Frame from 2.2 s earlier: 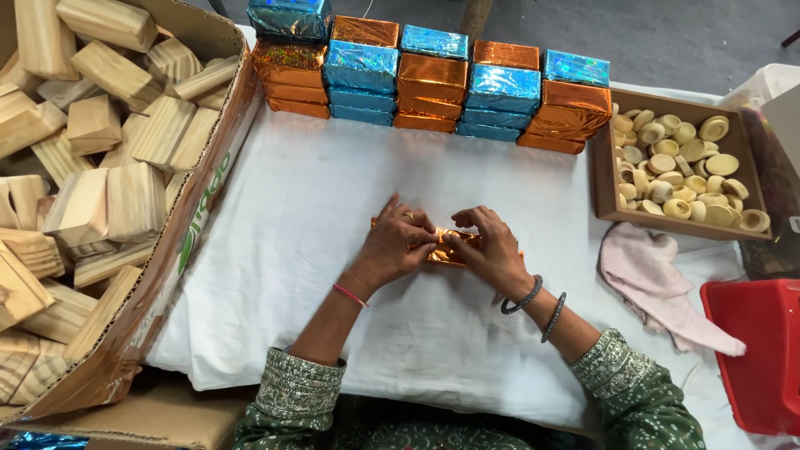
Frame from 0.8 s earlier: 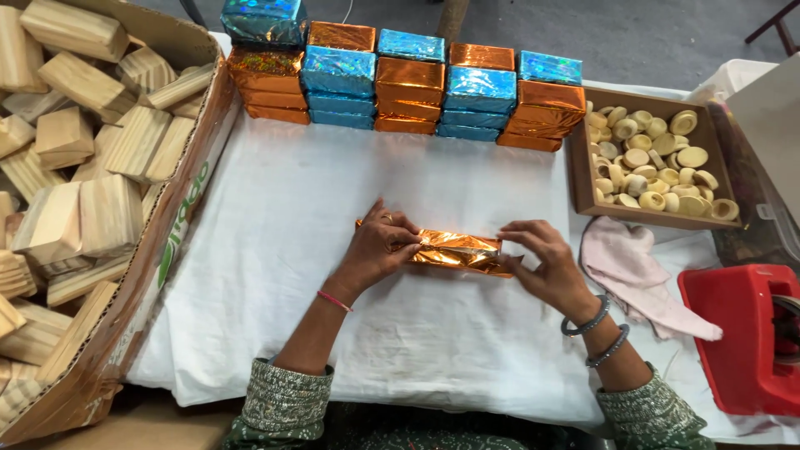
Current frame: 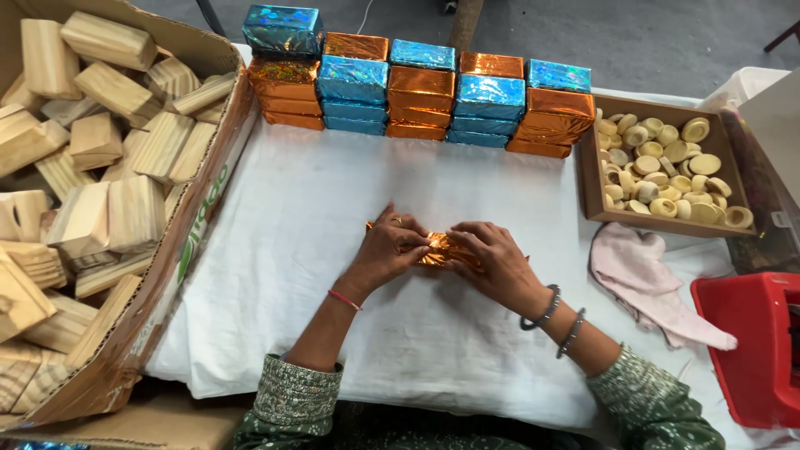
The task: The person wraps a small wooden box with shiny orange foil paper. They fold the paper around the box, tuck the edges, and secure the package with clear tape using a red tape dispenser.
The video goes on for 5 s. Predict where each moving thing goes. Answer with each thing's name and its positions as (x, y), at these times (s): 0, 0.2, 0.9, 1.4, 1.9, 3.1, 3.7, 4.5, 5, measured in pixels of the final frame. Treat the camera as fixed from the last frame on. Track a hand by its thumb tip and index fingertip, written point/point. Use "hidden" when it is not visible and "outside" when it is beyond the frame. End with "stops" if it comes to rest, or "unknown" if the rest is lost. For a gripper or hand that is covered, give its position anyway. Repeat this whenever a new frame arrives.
left hand: (428, 250)/(427, 247) (425, 254)/(427, 247) (387, 240)/(363, 245) (381, 291)/(368, 256) (355, 241)/(338, 232) (428, 250)/(435, 222) (490, 259)/(492, 235) (493, 274)/(492, 242) (495, 278)/(497, 239)
right hand: (453, 266)/(448, 232) (442, 255)/(443, 234) (441, 254)/(443, 234) (442, 254)/(445, 234) (443, 254)/(446, 236) (446, 258)/(447, 240) (524, 262)/(522, 233) (522, 253)/(510, 242) (506, 262)/(502, 249)

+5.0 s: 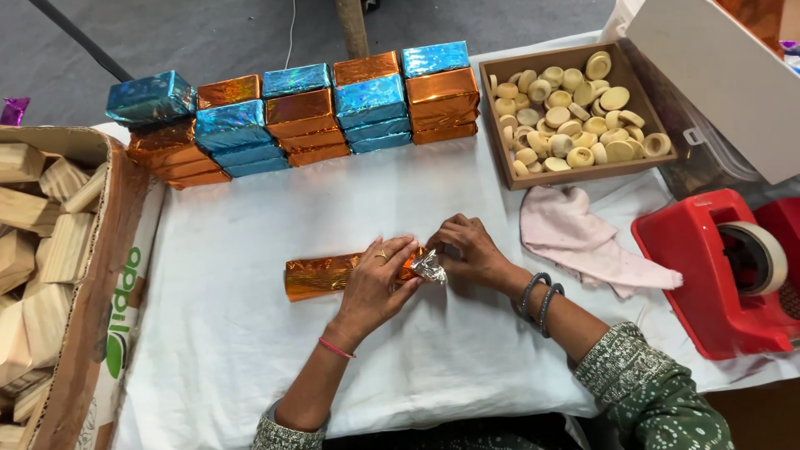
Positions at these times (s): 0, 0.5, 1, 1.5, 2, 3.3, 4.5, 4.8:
small box in orange foil wrapping: (365, 273) (365, 271) (366, 275) (369, 275) (368, 272) (373, 267) (378, 259) (378, 260)
left hand: (424, 282)/(417, 242) (422, 282)/(417, 239) (420, 280)/(419, 240) (419, 274)/(419, 247) (406, 261)/(412, 253) (384, 240)/(399, 224) (404, 266)/(411, 254) (407, 266)/(410, 256)
right hand: (440, 258)/(432, 247) (441, 253)/(423, 221) (430, 263)/(431, 257) (437, 263)/(436, 256) (458, 240)/(452, 233) (442, 264)/(428, 252) (436, 280)/(428, 260) (433, 261)/(434, 255)

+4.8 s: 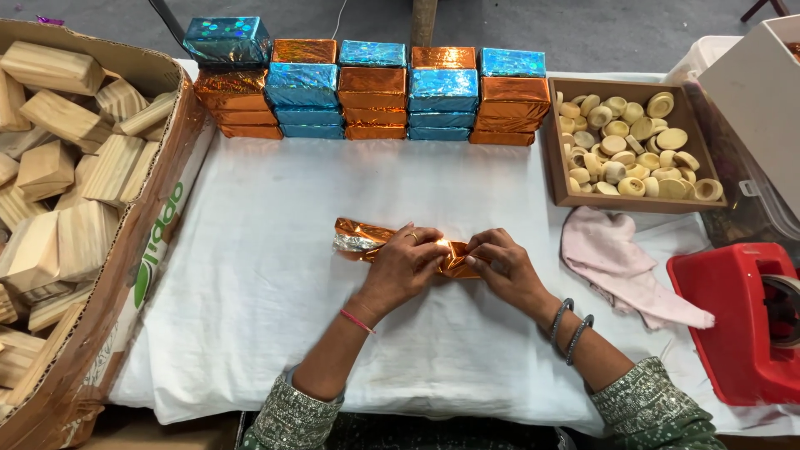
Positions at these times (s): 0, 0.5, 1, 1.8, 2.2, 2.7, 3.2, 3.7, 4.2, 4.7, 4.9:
left hand: (443, 262)/(448, 253) (447, 266)/(441, 250) (447, 266)/(453, 239) (443, 258)/(454, 234) (440, 260)/(447, 239) (440, 260)/(450, 250) (447, 261)/(451, 249) (447, 264)/(448, 245) (449, 264)/(450, 251) stops
right hand: (466, 262)/(467, 257) (458, 261)/(463, 250) (459, 266)/(460, 251) (471, 266)/(469, 255) (469, 266)/(462, 244) (469, 269)/(464, 257) (454, 267)/(461, 262) (450, 268)/(458, 258) (478, 252)/(481, 244) (473, 268)/(473, 257) (470, 259)/(473, 257)

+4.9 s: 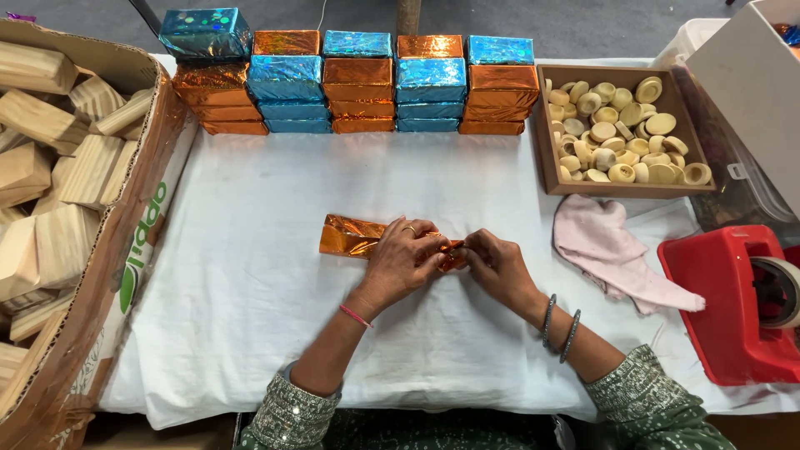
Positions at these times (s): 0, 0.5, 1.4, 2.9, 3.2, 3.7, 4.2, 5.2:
left hand: (443, 259)/(443, 245) (443, 259)/(447, 246) (443, 261)/(447, 221) (425, 252)/(429, 230) (429, 249)/(422, 244) (428, 245)/(422, 243) (428, 245)/(422, 244) (416, 246)/(424, 233)
right hand: (463, 252)/(466, 250) (467, 251)/(458, 251) (450, 243)/(451, 238) (441, 250)/(439, 225) (441, 248)/(440, 222) (443, 277)/(446, 269) (442, 273)/(445, 266) (441, 264)/(426, 250)

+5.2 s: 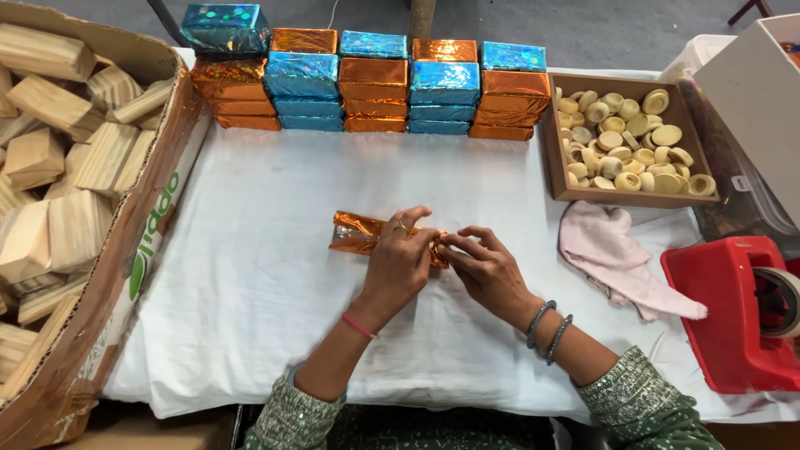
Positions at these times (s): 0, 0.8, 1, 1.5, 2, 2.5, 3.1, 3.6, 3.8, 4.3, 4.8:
small box in orange foil wrapping: (391, 240) (394, 241) (393, 241) (394, 242) (392, 243) (393, 243) (394, 241) (399, 236) (406, 224) stops
left hand: (427, 244)/(436, 231) (427, 254)/(435, 241) (428, 253)/(434, 242) (434, 254)/(438, 247) (433, 255)/(433, 249) (433, 252)/(434, 245) (437, 257)/(437, 250) (441, 241)/(440, 234) (448, 225)/(444, 220) (449, 223)/(452, 205) (447, 227)/(451, 210)
right hand: (450, 263)/(437, 248) (455, 251)/(447, 236) (454, 248)/(452, 240) (451, 247)/(447, 243) (444, 242)/(445, 238) (446, 239)/(446, 234) (445, 263)/(444, 254) (449, 259)/(448, 209) (456, 245)/(454, 195) (461, 240)/(449, 217) (462, 234)/(459, 212)

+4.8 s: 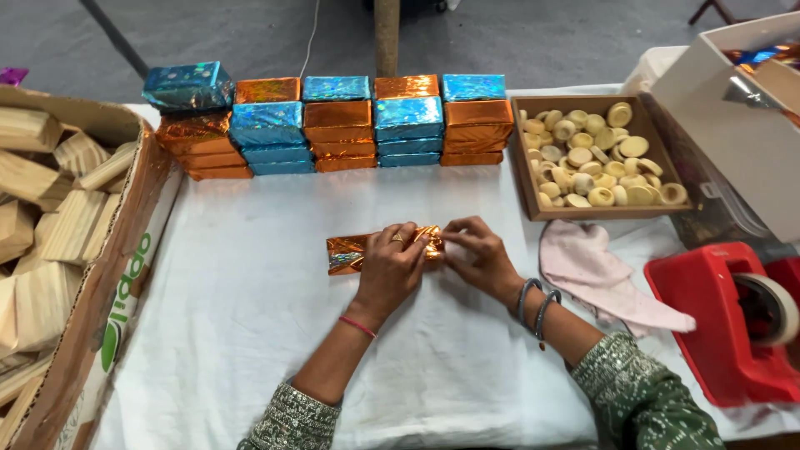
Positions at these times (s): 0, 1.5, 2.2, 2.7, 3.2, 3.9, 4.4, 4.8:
small box in orange foil wrapping: (385, 249) (402, 242) (391, 244) (390, 243) (390, 244) (388, 244) stops
left hand: (426, 251)/(427, 233) (438, 243)/(440, 231) (429, 244)/(432, 231) (430, 245)/(432, 232) (429, 245)/(431, 231) (428, 246)/(430, 232) (428, 246)/(429, 232) (425, 247)/(436, 220)
right hand: (441, 256)/(435, 235) outside (504, 299)/(507, 264) (440, 266)/(447, 240) (443, 266)/(447, 229) (438, 251)/(441, 236) (441, 257)/(443, 226) (445, 257)/(441, 226)

